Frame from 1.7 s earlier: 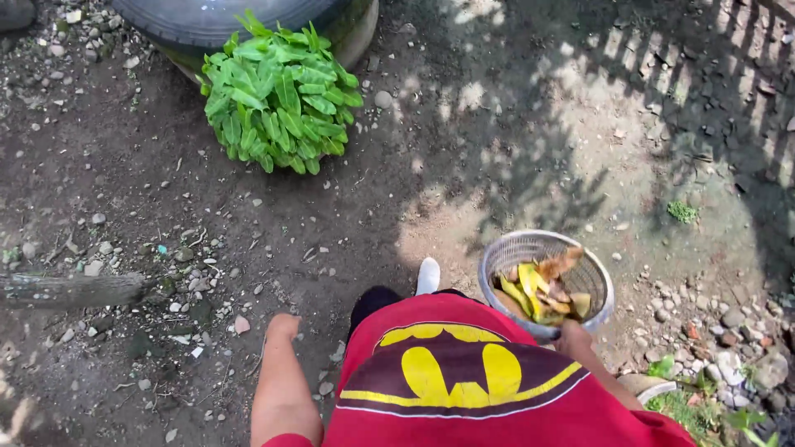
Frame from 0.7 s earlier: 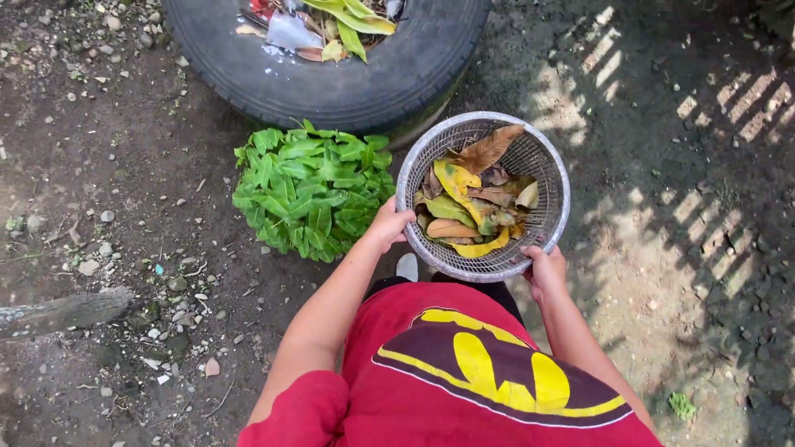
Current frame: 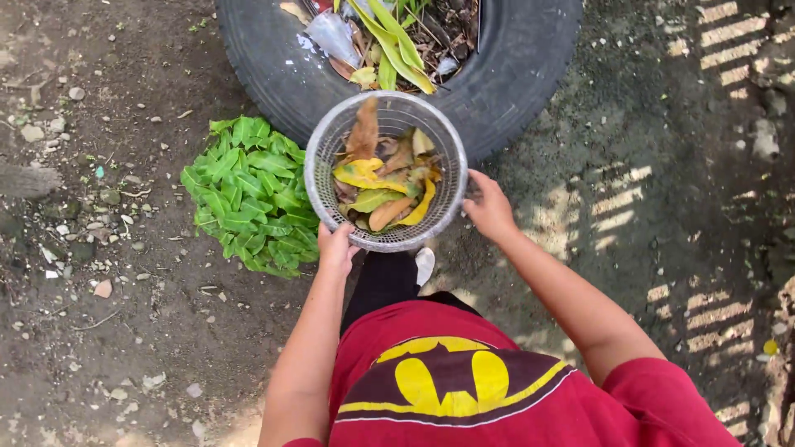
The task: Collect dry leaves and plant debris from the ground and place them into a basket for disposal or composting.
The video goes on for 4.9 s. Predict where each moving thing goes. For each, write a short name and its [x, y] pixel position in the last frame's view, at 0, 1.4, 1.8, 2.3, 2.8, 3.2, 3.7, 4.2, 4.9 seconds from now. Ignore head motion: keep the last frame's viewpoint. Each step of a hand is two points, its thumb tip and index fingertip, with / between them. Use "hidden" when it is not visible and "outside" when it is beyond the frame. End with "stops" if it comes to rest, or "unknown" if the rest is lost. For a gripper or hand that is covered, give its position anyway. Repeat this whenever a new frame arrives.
gray plastic mesh basket: [385, 171] [321, 132] [310, 167] [314, 183] [300, 135] [305, 94] [298, 71] stops
dark brown dry leaf: hidden hidden hidden hidden [480, 18] [456, 23] [343, 68] [290, 87] [303, 96]
left hand: [352, 226]/[339, 209] [317, 164]/[274, 156] [298, 184]/[264, 183] [283, 196]/[268, 202] [274, 162]/[264, 170] [286, 120]/[243, 118] [361, 66]/[352, 67] [298, 112]/[286, 102] [338, 116]/[317, 122]
right hand: [465, 202]/[471, 171] [485, 34]/[481, 17] [477, 23]/[472, 9] [489, 20]/[486, 16] [502, 4]/[492, 1] [477, 19]/[474, 18] [363, 62]/[350, 51] [327, 77]/[300, 71] [354, 26]/[338, 16]

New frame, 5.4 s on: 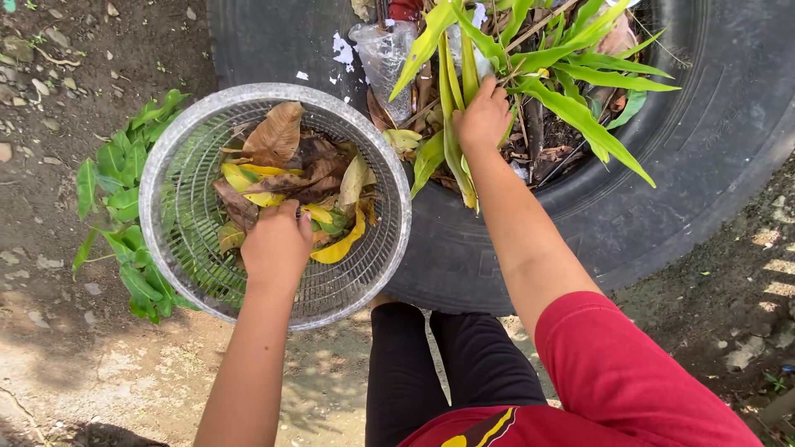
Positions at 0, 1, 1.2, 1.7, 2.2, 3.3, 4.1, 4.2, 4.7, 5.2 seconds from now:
bunch of long yellow-green leaves: [460, 118] [467, 118] [474, 97] [214, 218] [227, 233] [258, 193] [290, 153] [292, 155] [301, 171] [267, 170]
left hand: [307, 219]/[294, 207] [297, 250]/[293, 235] [264, 275]/[260, 257] [243, 283]/[212, 244] [267, 272]/[232, 234] [211, 204]/[184, 179] [262, 146]/[253, 137] [262, 149]/[252, 134] [270, 161]/[261, 147] [249, 175]/[244, 160]
right hand: [457, 117]/[489, 79] [470, 128]/[476, 108] [477, 107]/[478, 82] [254, 233]/[226, 215] [258, 257]/[217, 216] [284, 171]/[275, 148] [294, 112]/[282, 104] [293, 120]/[282, 112] [304, 140]/[298, 128] [292, 158]/[266, 120]

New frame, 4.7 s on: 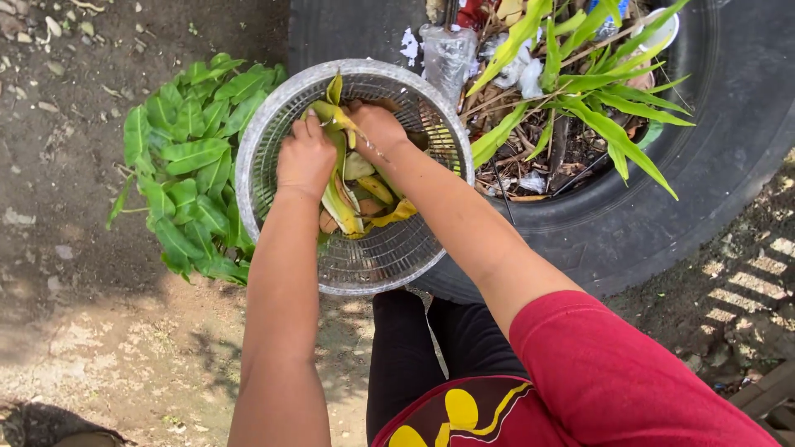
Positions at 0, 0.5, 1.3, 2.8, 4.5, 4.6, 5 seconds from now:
gray plastic mesh basket: [354, 176] [354, 176] [354, 176] [335, 191] [329, 209] stops
bunch of long yellow-green leaves: [344, 155] [317, 149] [340, 129] [312, 151] stops
small curled brown leaf: hidden hidden hidden [499, 179] [349, 211] stops
left hand: [318, 141]/[311, 126] [295, 152]/[292, 137] [312, 149]/[310, 117] [236, 203]/[212, 176] unknown
right hand: [352, 126]/[346, 114] [347, 141]/[330, 102] [472, 123]/[459, 98] [525, 197]/[527, 196] [505, 148]/[514, 147] [498, 138]/[504, 135] [532, 149]/[525, 150]

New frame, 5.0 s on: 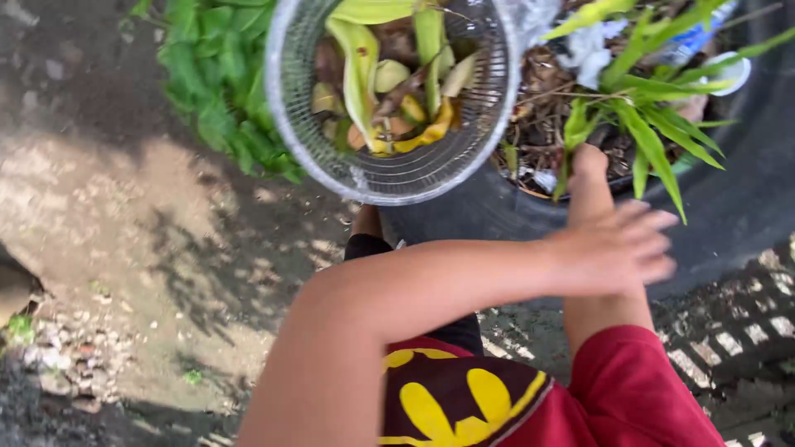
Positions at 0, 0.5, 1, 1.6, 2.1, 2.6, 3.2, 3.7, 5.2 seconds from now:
gray plastic mesh basket: [394, 77] [394, 77] [400, 53] [380, 48] [372, 63] [378, 62] [377, 65] [369, 67] [419, 219]
crumpled clear plastic cup: [534, 17] [534, 17] [534, 17] [526, 22] [584, 143] [625, 198] [598, 168] stops
long reddish-brown dry leaf: [502, 58] [502, 58] [502, 58] [502, 58] [502, 58] [502, 58] [489, 71] [592, 69] [382, 270]
left hand: [622, 267]/[649, 255] [435, 197]/[439, 166] [419, 192]/[412, 158] [402, 187]/[392, 157] [400, 194]/[391, 165] [408, 189]/[398, 163] [408, 188]/[399, 164] [392, 185]/[388, 163] [356, 305]/[351, 283]
right hand: [573, 145]/[567, 143] [580, 158]/[585, 151] [545, 102]/[555, 87] [546, 27]/[546, 21] [618, 172]/[625, 166] [655, 202]/[668, 186] [474, 106]/[485, 82] [549, 123]/[571, 84] [400, 294]/[387, 270]

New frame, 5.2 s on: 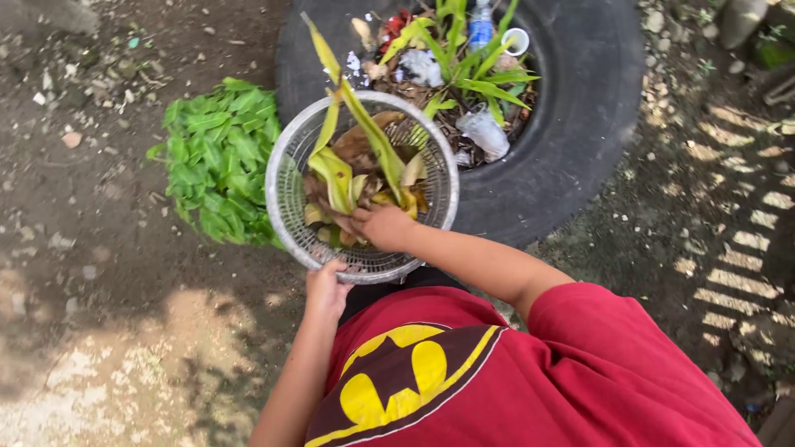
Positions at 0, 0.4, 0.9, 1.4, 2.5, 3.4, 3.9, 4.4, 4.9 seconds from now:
gray plastic mesh basket: [361, 186] [310, 229] [162, 348] outside outside outside outside outside outside
long reddish-brown dry leaf: [348, 223] outside stops
left hand: [343, 263]/[335, 253] [297, 306]/[293, 294] [194, 409]/[194, 406] outside outside outside outside outside outside
right hand: [369, 235]/[353, 225] [333, 274]/[306, 268] [258, 252]/[245, 246] [303, 223]/[307, 209] outside outside outside outside outside

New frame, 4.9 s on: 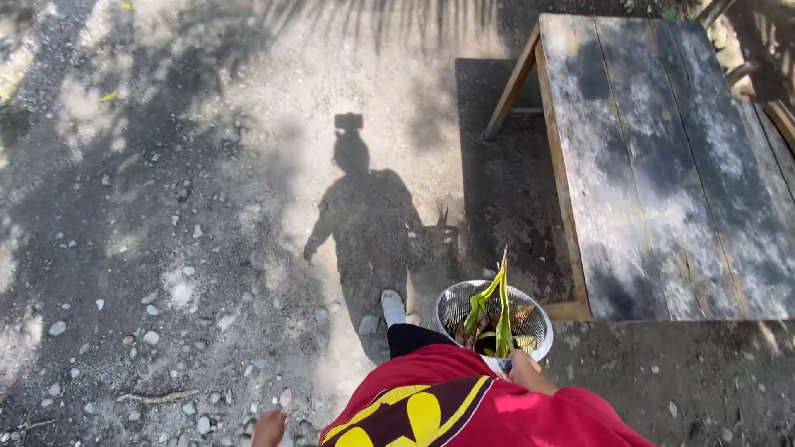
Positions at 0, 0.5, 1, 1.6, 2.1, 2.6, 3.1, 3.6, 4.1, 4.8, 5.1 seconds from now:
gray plastic mesh basket: [493, 325] [440, 163] [415, 159] [355, 91] outside outside outside outside outside [87, 13] [115, 16]
left hand: [291, 414]/[291, 411] [290, 347]/[293, 353] [196, 231]/[192, 234] [170, 177]/[173, 187] [194, 167]/[198, 165] [59, 108]/[65, 116] [44, 54]/[50, 62] [75, 18]/[79, 31] [54, 14]/[61, 24] [107, 38]/[110, 47] [128, 58]/[129, 70]
right hand: [511, 336]/[514, 339] [462, 191]/[464, 192] [422, 179]/[424, 180] [361, 114]/[367, 108] outside outside outside outside outside outside outside

